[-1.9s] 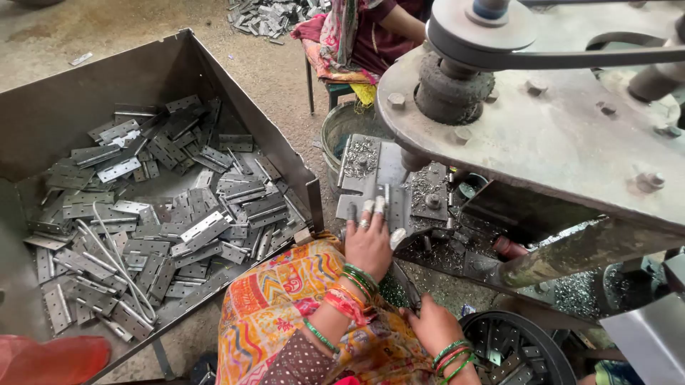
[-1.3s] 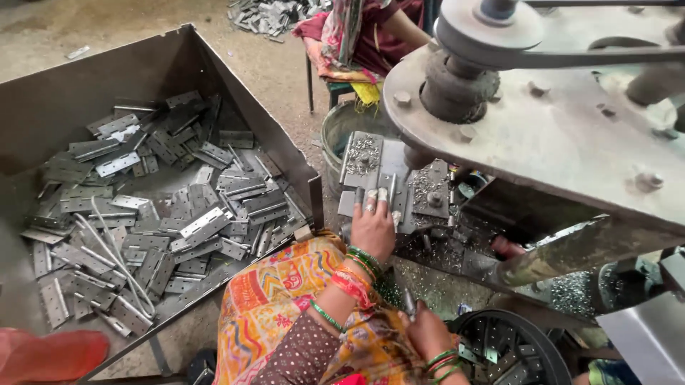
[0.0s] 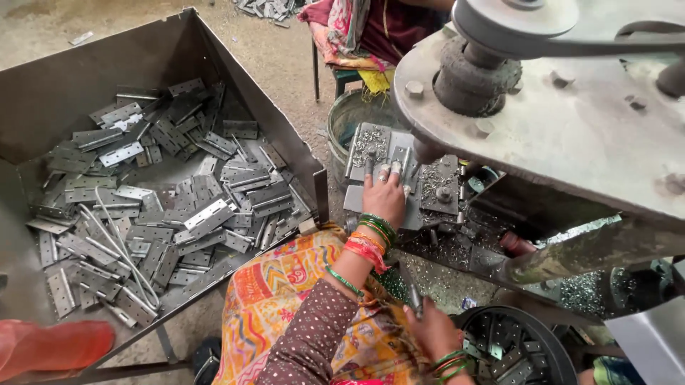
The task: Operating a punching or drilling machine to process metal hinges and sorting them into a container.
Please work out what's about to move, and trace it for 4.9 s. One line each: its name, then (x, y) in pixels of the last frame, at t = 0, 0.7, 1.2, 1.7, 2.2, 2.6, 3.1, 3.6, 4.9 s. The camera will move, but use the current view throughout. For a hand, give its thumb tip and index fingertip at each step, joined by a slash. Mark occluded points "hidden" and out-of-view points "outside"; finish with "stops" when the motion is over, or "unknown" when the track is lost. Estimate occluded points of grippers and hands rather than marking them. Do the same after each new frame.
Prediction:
steel hinge: (401, 166) (402, 152) (408, 154) (408, 154) (408, 154) (408, 154) (408, 154) (408, 154) hidden
steel hinge: (208, 218) (208, 218) (203, 219) (215, 215) (215, 219) (282, 194) (402, 206) (407, 178) (408, 159)
left hand: (400, 192)/(398, 189) (400, 197)/(397, 194) (235, 225)/(214, 203) (235, 223)/(220, 211) (228, 216)/(227, 217) (284, 197)/(270, 179) (404, 231)/(401, 213) (401, 212)/(398, 198) (401, 195)/(400, 193)
right hand: (407, 309)/(422, 312) (405, 309)/(419, 305) (418, 310)/(434, 307) (413, 306)/(429, 308) (417, 309)/(433, 310) (411, 305)/(430, 307) (413, 304)/(435, 302) (407, 313)/(420, 304) (412, 308)/(428, 310)

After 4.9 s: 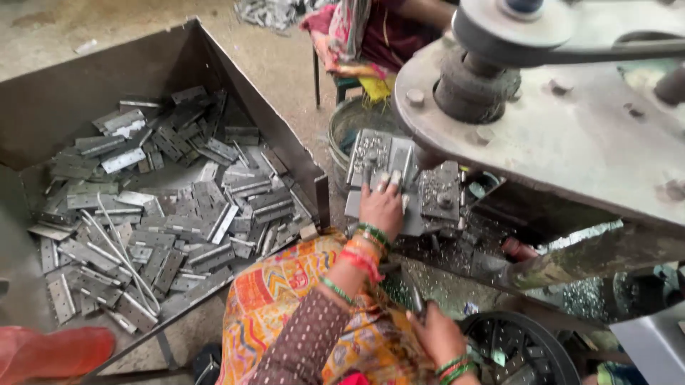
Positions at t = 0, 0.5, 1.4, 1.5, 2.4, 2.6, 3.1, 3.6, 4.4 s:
steel hinge: (402, 166) (402, 164) (391, 206) (402, 209) (403, 181) (402, 180) (403, 168) (399, 163) (395, 158)
steel hinge: (223, 224) (223, 224) (223, 224) (223, 224) (223, 224) (223, 224) (223, 224) (223, 224) (207, 232)
left hand: (398, 202)/(396, 199) (400, 202)/(399, 196) (394, 232)/(391, 213) (392, 238)/(387, 211) (399, 208)/(398, 200) (396, 210)/(396, 203) (394, 210)/(393, 203) (397, 213)/(395, 210) (222, 224)/(220, 226)
right hand: (410, 315)/(426, 316) (408, 314)/(421, 315) (408, 315)/(431, 313) (410, 315)/(433, 314) (404, 319)/(417, 316) (406, 317)/(417, 314) (402, 320)/(416, 313) (402, 326)/(418, 314) (417, 316)/(432, 313)

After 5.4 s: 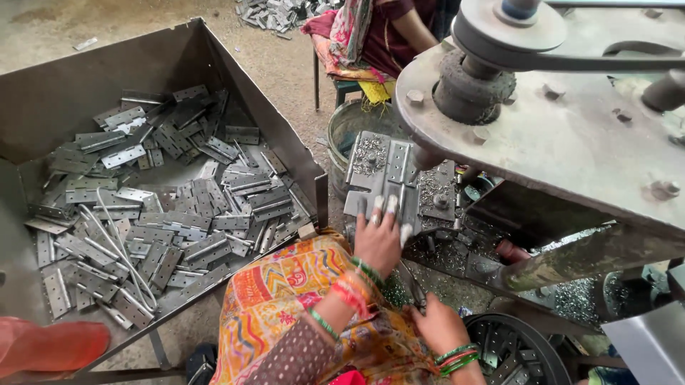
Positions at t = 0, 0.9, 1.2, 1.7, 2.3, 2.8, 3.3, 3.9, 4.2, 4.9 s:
metal machine lever handle: (415, 290) (412, 298) (411, 293) (417, 290) (416, 291) (414, 297) (418, 291) (420, 290) (417, 294) (405, 308)
steel hinge: (394, 203) (401, 175) (400, 179) (403, 169) (404, 159) (404, 155) (418, 222) (402, 200) (403, 190) (401, 182)
left hand: (393, 230)/(393, 219) (403, 202)/(401, 198) (398, 205)/(396, 199) (400, 196)/(399, 195) (400, 195)/(399, 192) (401, 193)/(400, 190) (408, 235)/(408, 229) (396, 224)/(386, 204) (404, 216)/(401, 201) (397, 209)/(396, 203)
right hand: (407, 307)/(428, 307) (404, 312)/(419, 309) (404, 310)/(421, 311) (409, 309)/(425, 311) (405, 313)/(422, 318) (408, 309)/(422, 307) (410, 306)/(430, 306) (414, 307)/(434, 306) (409, 308)/(428, 310) (398, 320)/(411, 318)

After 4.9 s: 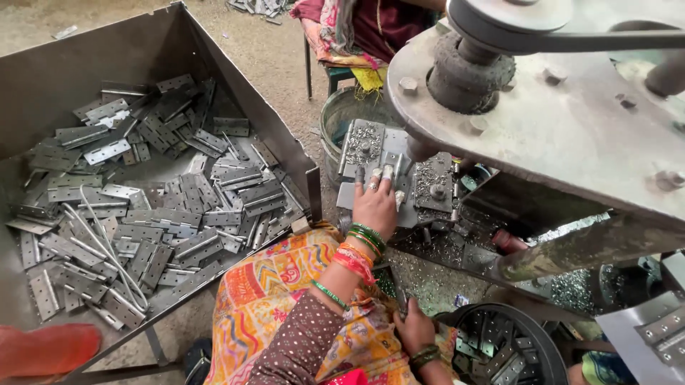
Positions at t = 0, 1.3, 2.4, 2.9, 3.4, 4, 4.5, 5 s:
metal machine lever handle: (401, 298) (408, 294) (414, 291) (413, 290) (411, 290) (409, 295) (412, 289) (412, 284)
steel hinge: (395, 172) (396, 144) (396, 144) (396, 144) (396, 144) (396, 144) (396, 144) hidden
steel hinge: (197, 249) (197, 249) (257, 201) (398, 195) (393, 182) (394, 168) (397, 158) (402, 148)
left hand: (392, 200)/(390, 194) (387, 209)/(389, 193) (265, 212)/(264, 198) (388, 212)/(379, 187) (394, 212)/(389, 202) (395, 196)/(394, 188) stops
right hand: (395, 310)/(408, 308) (402, 309)/(417, 301) (406, 305)/(422, 305) (404, 308)/(423, 306) (404, 305)/(422, 306) (399, 306)/(416, 306) (403, 302)/(421, 301) (406, 307)/(421, 310)

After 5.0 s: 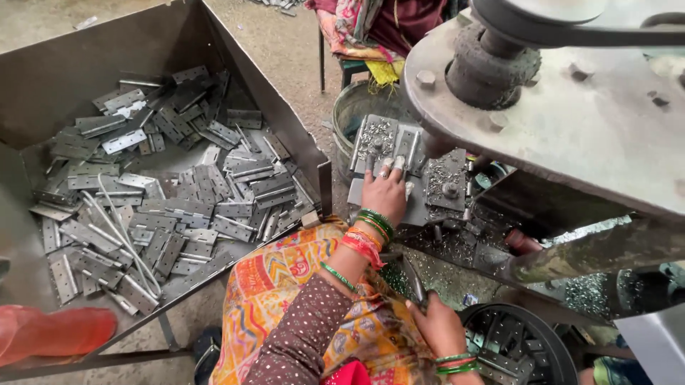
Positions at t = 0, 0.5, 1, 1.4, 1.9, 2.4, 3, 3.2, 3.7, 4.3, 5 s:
steel hinge: (409, 149) (405, 155) (409, 211) (390, 191) (403, 182) (407, 170) (408, 158) (409, 154) (410, 149) stops
left hand: (400, 192)/(400, 187) (402, 197)/(400, 193) (412, 223)/(408, 221) (391, 211)/(380, 188) (403, 207)/(400, 192) (404, 197)/(403, 191) (403, 187)/(401, 185) (399, 198)/(399, 190) (406, 193)/(405, 192) (235, 236)/(243, 220) (228, 229)/(235, 215)
right hand: (410, 308)/(425, 311) (408, 307)/(426, 306) (410, 303)/(428, 305) (410, 306)/(432, 309) (403, 305)/(418, 305) (410, 304)/(426, 309) (404, 305)/(419, 306) (405, 308)/(419, 302) (406, 306)/(421, 298) (419, 305)/(434, 303) (421, 305)/(437, 304)

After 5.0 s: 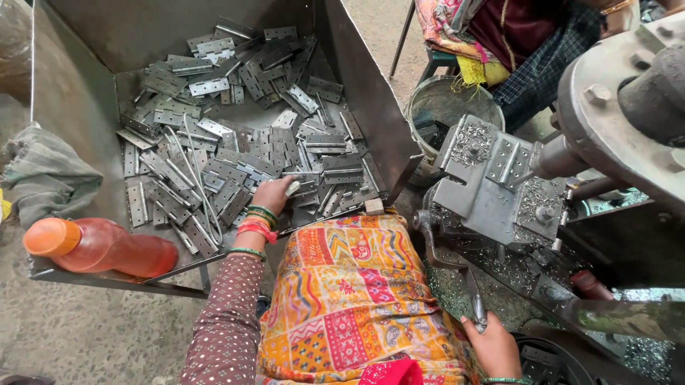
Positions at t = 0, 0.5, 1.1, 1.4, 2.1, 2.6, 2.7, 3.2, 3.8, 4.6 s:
metal machine lever handle: (475, 303) (470, 306) (470, 305) (447, 310) (450, 307) (450, 304) (453, 307) (455, 307) (472, 302) (457, 310)
steel hinge: (301, 184) (406, 193) (486, 199) (488, 194) (499, 180) (506, 170) (504, 172) (508, 159) (523, 240) (493, 197)
left hand: (285, 192)/(295, 180) (387, 190)/(399, 169) (480, 222)/(480, 209) (480, 221)/(481, 205) (484, 209)/(484, 201) (481, 210)/(479, 206) (482, 208)/(483, 201) (492, 195)/(490, 194) (504, 251)/(505, 244) (485, 230)/(483, 214)
right hand: (464, 319)/(480, 322) (457, 319)/(475, 326) (456, 317)/(479, 325) (437, 320)/(452, 320) (442, 320)/(454, 317) (443, 316)/(457, 314) (444, 322)/(456, 325) (446, 321)/(458, 318) (461, 318)/(477, 325) (448, 322)/(461, 321)

